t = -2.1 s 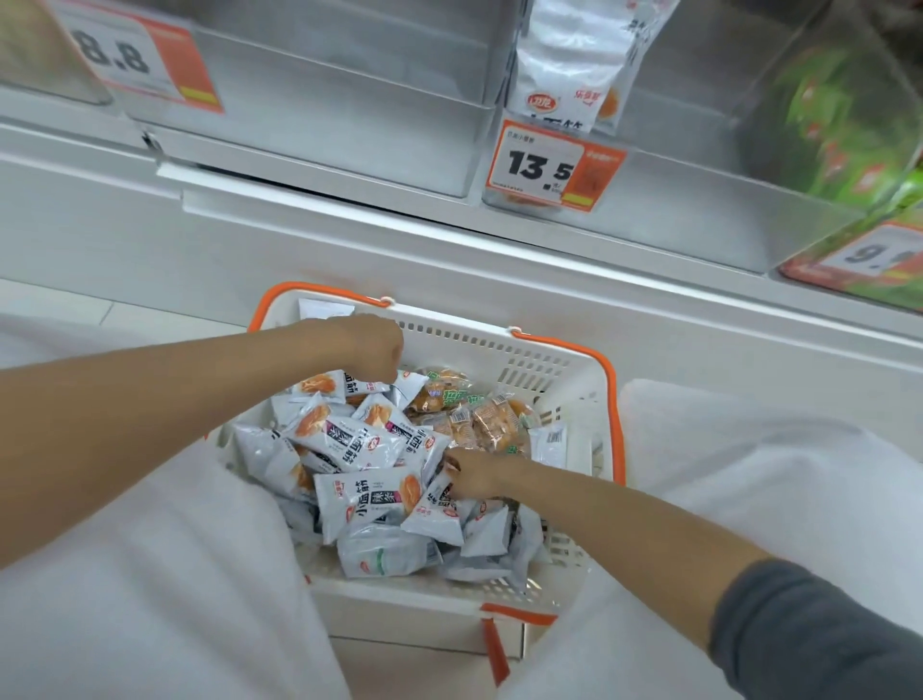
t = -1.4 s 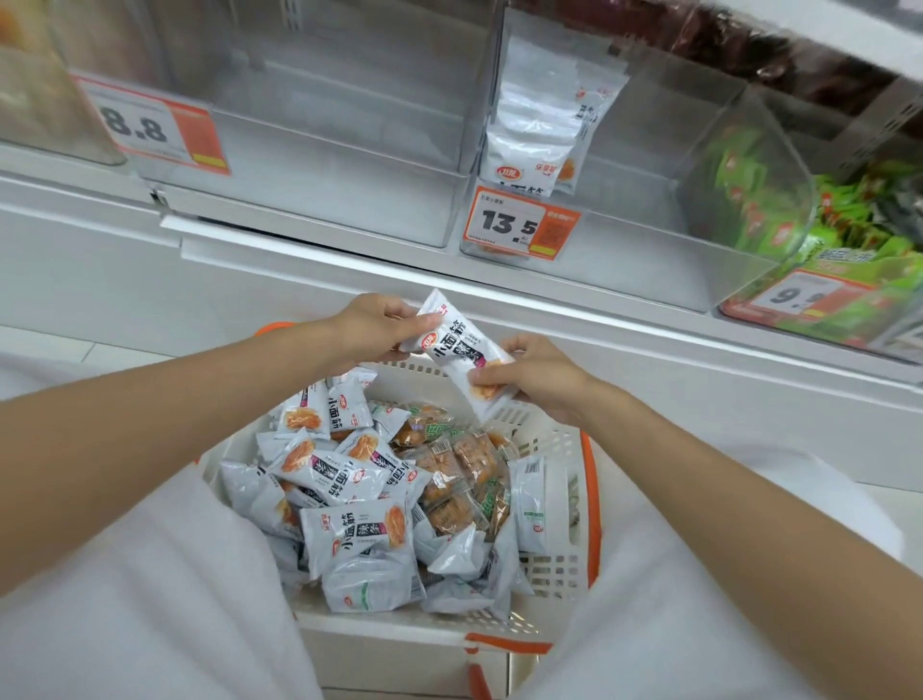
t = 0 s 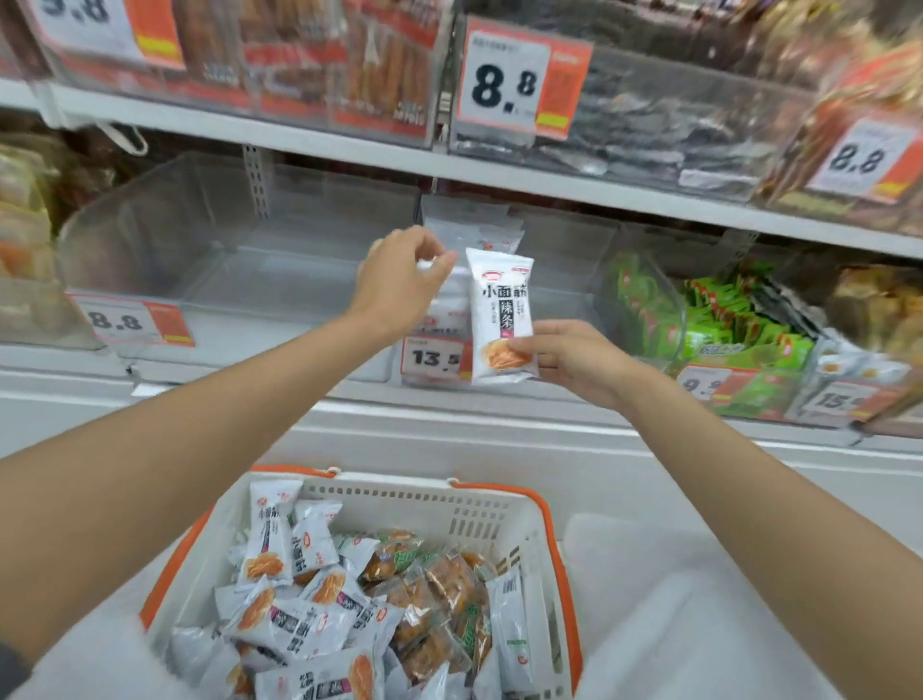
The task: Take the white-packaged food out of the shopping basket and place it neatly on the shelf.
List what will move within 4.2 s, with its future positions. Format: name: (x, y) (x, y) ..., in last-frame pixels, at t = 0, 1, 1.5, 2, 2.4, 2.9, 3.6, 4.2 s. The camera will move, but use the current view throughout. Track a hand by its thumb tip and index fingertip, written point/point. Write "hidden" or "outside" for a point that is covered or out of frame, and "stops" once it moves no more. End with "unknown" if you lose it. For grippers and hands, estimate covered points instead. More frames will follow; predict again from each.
white snack packet: (500, 318) (490, 281) (501, 262) stops
white snack packet: outside outside outside outside outside (391, 585) (390, 529) (395, 509)
left hand: (452, 251)/(445, 261) (442, 248)/(438, 267) (439, 281)/(438, 286) (344, 501)/(343, 506) (335, 553)/(334, 563) (382, 539)/(365, 550) (385, 567)/(387, 552) (386, 537)/(397, 528)
right hand: (510, 349)/(501, 344) (487, 310)/(489, 310) (501, 304)/(491, 294) (423, 566)/(420, 567) (441, 697)/(430, 679) (413, 547)/(421, 562) (423, 500)/(419, 491) (447, 474)/(440, 481)

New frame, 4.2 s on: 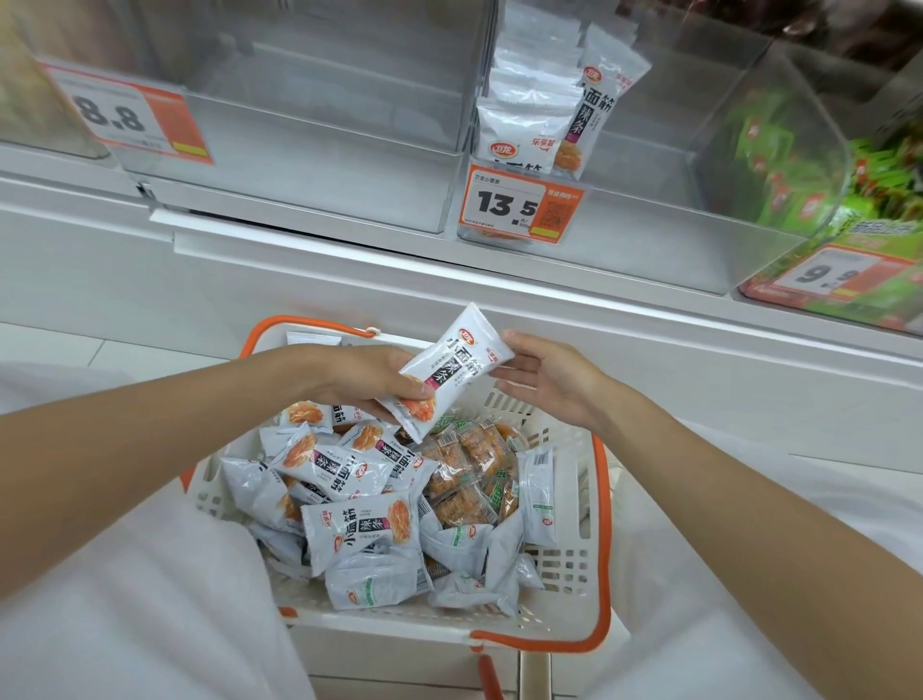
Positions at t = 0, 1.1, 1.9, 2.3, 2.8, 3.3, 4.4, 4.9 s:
white snack packet: (447, 371) (498, 313) (588, 117) (589, 119) (588, 118) (601, 78) stops
white snack packet: (505, 548) (505, 548) hidden hidden hidden hidden (490, 550) (440, 382)
left hand: (432, 398)/(443, 391) (487, 291)/(495, 291) (521, 16)/(534, 21) (524, 32)/(530, 36) (528, 33)/(530, 35) (534, 36)/(541, 31) (409, 416)/(414, 409) (449, 443)/(441, 366)
right hand: (501, 342)/(491, 349) (497, 338)/(493, 320) (572, 144)/(582, 135) (573, 151)/(574, 133) (564, 132)/(577, 141) (605, 145)/(602, 155) (494, 552)/(491, 529) (455, 356)/(449, 387)

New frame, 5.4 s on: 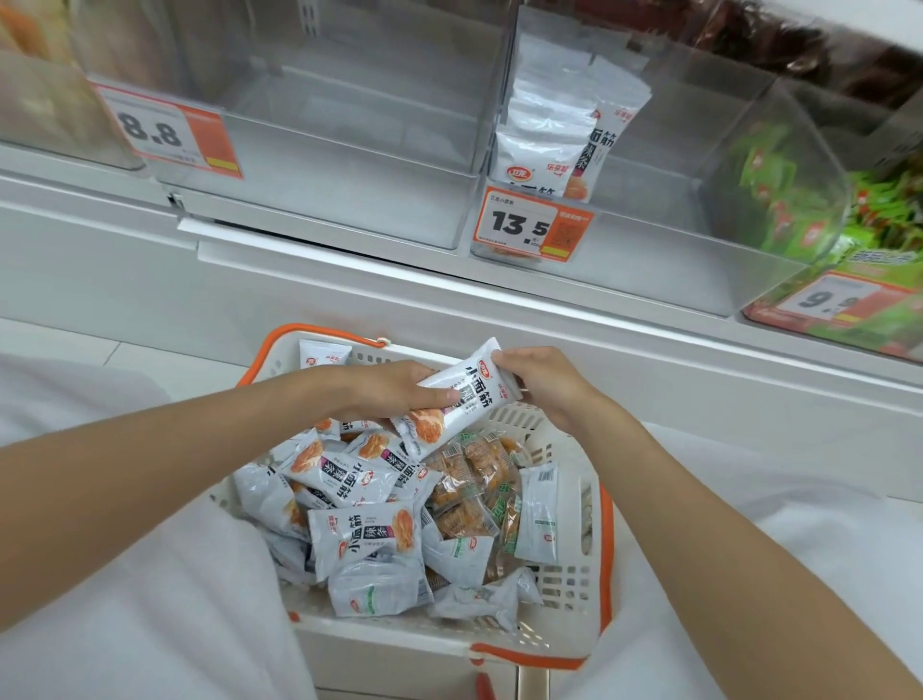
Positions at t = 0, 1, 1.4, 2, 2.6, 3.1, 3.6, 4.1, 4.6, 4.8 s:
white snack packet: (454, 400) (722, 119) (591, 163) (592, 160) (594, 162) (597, 156) (608, 150) stops
white snack packet: (537, 514) (537, 514) (537, 514) (537, 514) (537, 514) (537, 514) (537, 514) (537, 514) (516, 526) (491, 484)
left hand: (462, 397)/(464, 404) (572, 77)/(595, 78) (545, 81)/(562, 77) (546, 80)/(560, 78) (564, 115)/(587, 99) (543, 87)/(566, 75) (541, 240)/(535, 235) (443, 427)/(443, 432) (429, 436)/(426, 446) (415, 426)/(420, 425)
right hand: (492, 358)/(483, 368) (710, 156)/(716, 133) (594, 176)/(593, 173) (584, 182)/(584, 180) (596, 179)/(599, 182) (587, 179)/(594, 186) (554, 276)/(539, 264) (538, 529)/(520, 475) (534, 509)/(530, 503) (501, 481)/(506, 468)

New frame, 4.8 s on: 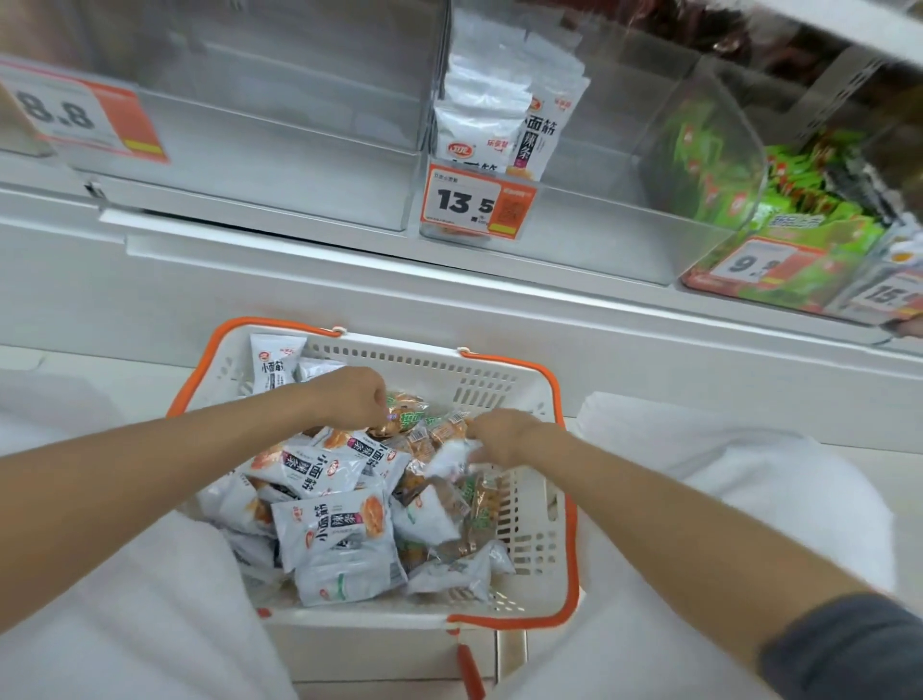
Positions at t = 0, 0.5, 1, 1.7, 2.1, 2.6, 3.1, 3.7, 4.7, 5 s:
white snack packet: (454, 459) (390, 355) (425, 351) (453, 310) (602, 105) (550, 123) (538, 142) (545, 134) stops
white snack packet: (303, 468) (303, 468) (303, 468) (303, 468) (303, 468) (303, 468) (303, 468) (303, 468) (301, 460) (367, 377)
left hand: (378, 412)/(383, 410) (413, 365)/(407, 365) (445, 359)/(441, 358) (437, 278)/(445, 304) (579, 97)/(581, 75) (531, 76)/(529, 70) (522, 66)/(532, 74) (511, 121)/(510, 114) (325, 394)/(334, 389) (339, 403)/(347, 355)
right hand: (467, 458)/(472, 447) (416, 332)/(415, 356) (470, 306)/(470, 323) (451, 336)/(447, 327) (576, 174)/(572, 149) (545, 166)/(536, 161) (532, 176)/(523, 181) (551, 171)/(546, 157) (357, 465)/(364, 475) (405, 363)/(402, 370)

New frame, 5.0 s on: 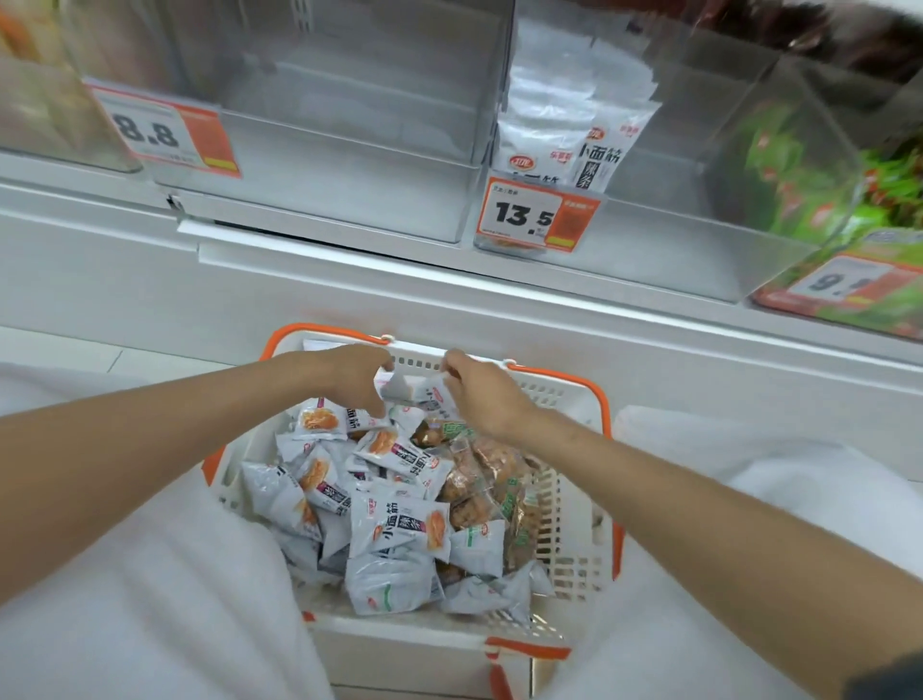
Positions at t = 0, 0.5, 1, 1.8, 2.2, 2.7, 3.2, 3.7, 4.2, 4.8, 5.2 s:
white snack packet: (415, 390) (451, 367) (498, 337) outside (628, 148) (621, 142) (613, 153) stops
white snack packet: (401, 522) (401, 522) (401, 522) (401, 522) (401, 522) (401, 522) (401, 522) (401, 522) (425, 517) (438, 393) (436, 360)
left hand: (385, 413)/(394, 365) (444, 390)/(450, 376) (472, 377)/(479, 363) (578, 59)/(587, 51) (556, 99)/(580, 90) (552, 101)/(581, 92) (550, 101)/(580, 91) (448, 268)/(453, 262) (371, 417)/(367, 414) (385, 426)/(394, 403) (448, 434)/(460, 387)
right hand: (451, 376)/(449, 383) (488, 374)/(478, 363) (538, 315)/(536, 312) outside (599, 180)/(643, 123) (587, 174)/(598, 157) (619, 192)/(635, 187) (512, 297)/(500, 288) (459, 507)/(439, 475) (428, 402)/(446, 403) (422, 355)/(434, 368)

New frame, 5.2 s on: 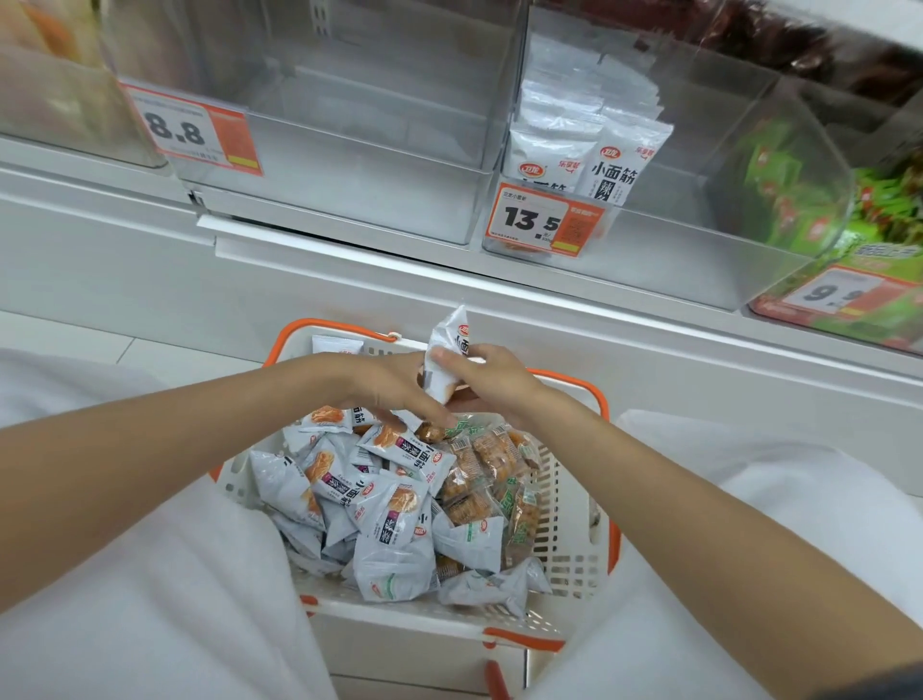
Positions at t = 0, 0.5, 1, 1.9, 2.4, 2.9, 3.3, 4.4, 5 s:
white snack packet: (447, 354) (451, 349) (476, 345) (707, 101) (623, 166) (622, 173) (631, 170) stops
white snack packet: (407, 452) (407, 452) (407, 452) (407, 452) (407, 452) (407, 452) (407, 452) (427, 425) (493, 367)
left hand: (454, 428)/(466, 383) (464, 395)/(458, 387) (478, 356)/(474, 379) (703, 57)/(689, 46) (610, 117)/(610, 137) (608, 119)/(610, 108) (540, 234)/(536, 231) (402, 420)/(400, 387) (462, 397)/(452, 395)
right hand: (431, 350)/(442, 364) (472, 323)/(481, 326) (507, 311)/(511, 320) (699, 109)/(718, 65) (610, 187)/(616, 190) (627, 204)/(626, 192) (591, 249)/(586, 240) (455, 415)/(447, 387) (508, 324)/(517, 311)

